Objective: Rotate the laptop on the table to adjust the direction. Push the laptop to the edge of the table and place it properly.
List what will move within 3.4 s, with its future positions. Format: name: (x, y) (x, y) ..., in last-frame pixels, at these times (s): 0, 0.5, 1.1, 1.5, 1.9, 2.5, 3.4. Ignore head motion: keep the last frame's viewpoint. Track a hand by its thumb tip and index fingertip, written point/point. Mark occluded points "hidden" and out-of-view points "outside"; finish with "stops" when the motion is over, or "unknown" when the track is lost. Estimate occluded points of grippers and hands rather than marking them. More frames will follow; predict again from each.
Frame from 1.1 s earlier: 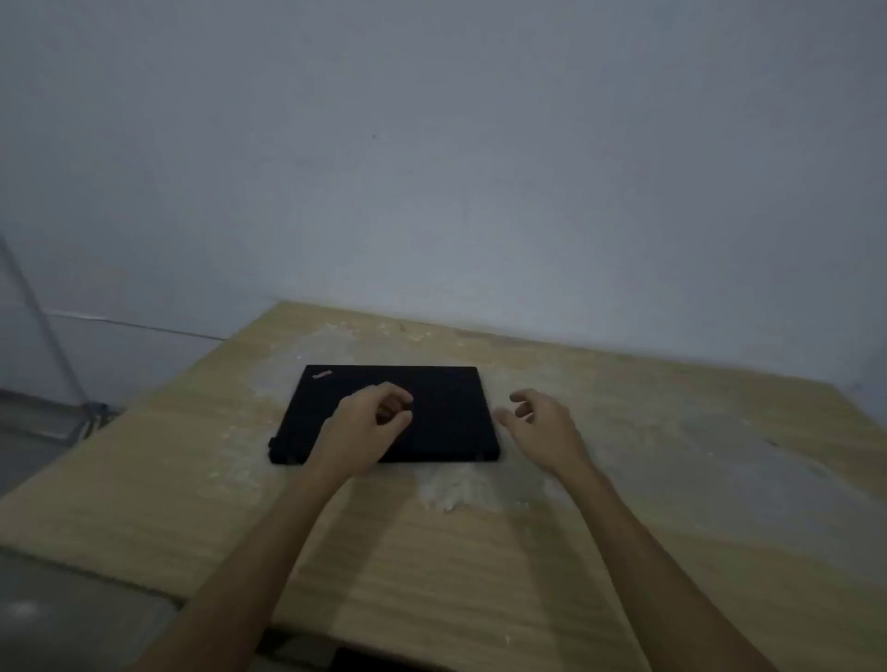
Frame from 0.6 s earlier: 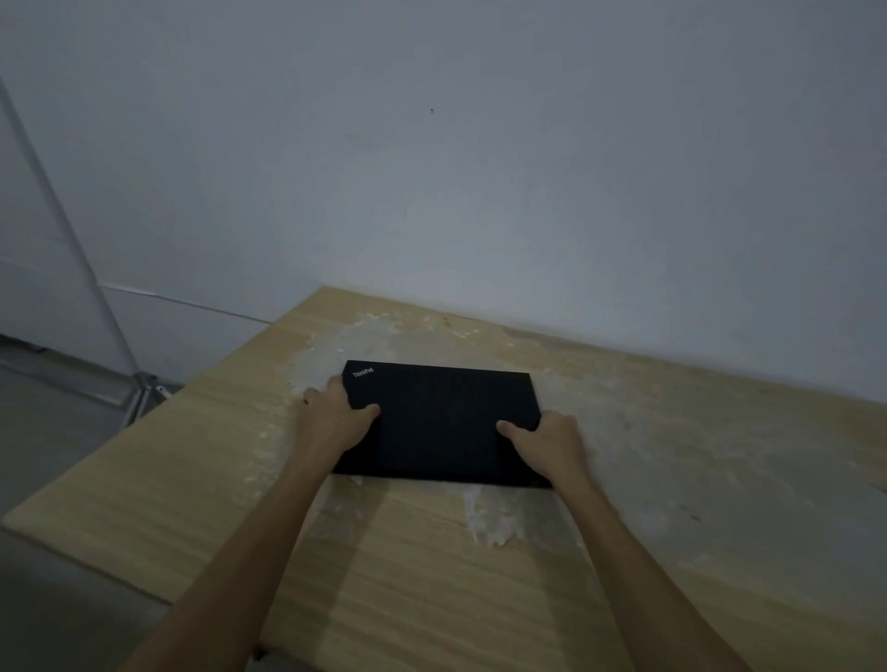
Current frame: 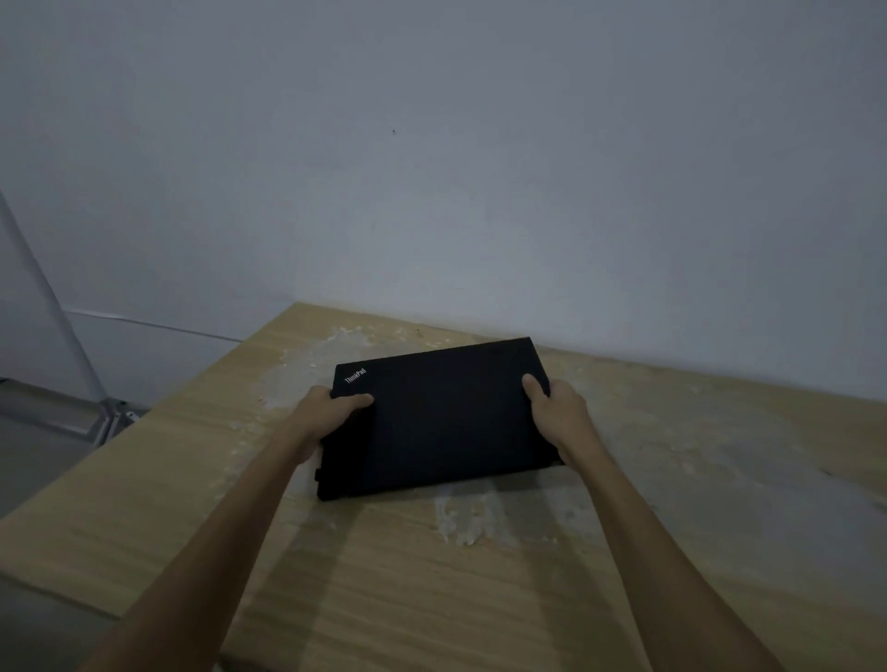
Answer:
black ThinkPad laptop: (438, 416) (464, 446) (503, 392) (519, 393) (573, 429) (560, 390) (561, 392)
left hand: (371, 398)/(364, 406) (462, 351)/(460, 381) (438, 319)/(454, 337) (440, 332)/(448, 341) (482, 335)/(487, 357) (451, 340)/(465, 352) (491, 360)/(484, 364)
right hand: (528, 373)/(528, 394) (554, 332)/(567, 381) (579, 332)/(596, 337) (588, 335)/(599, 379) (604, 316)/(651, 371) (657, 372)/(674, 361) (634, 392)/(638, 410)

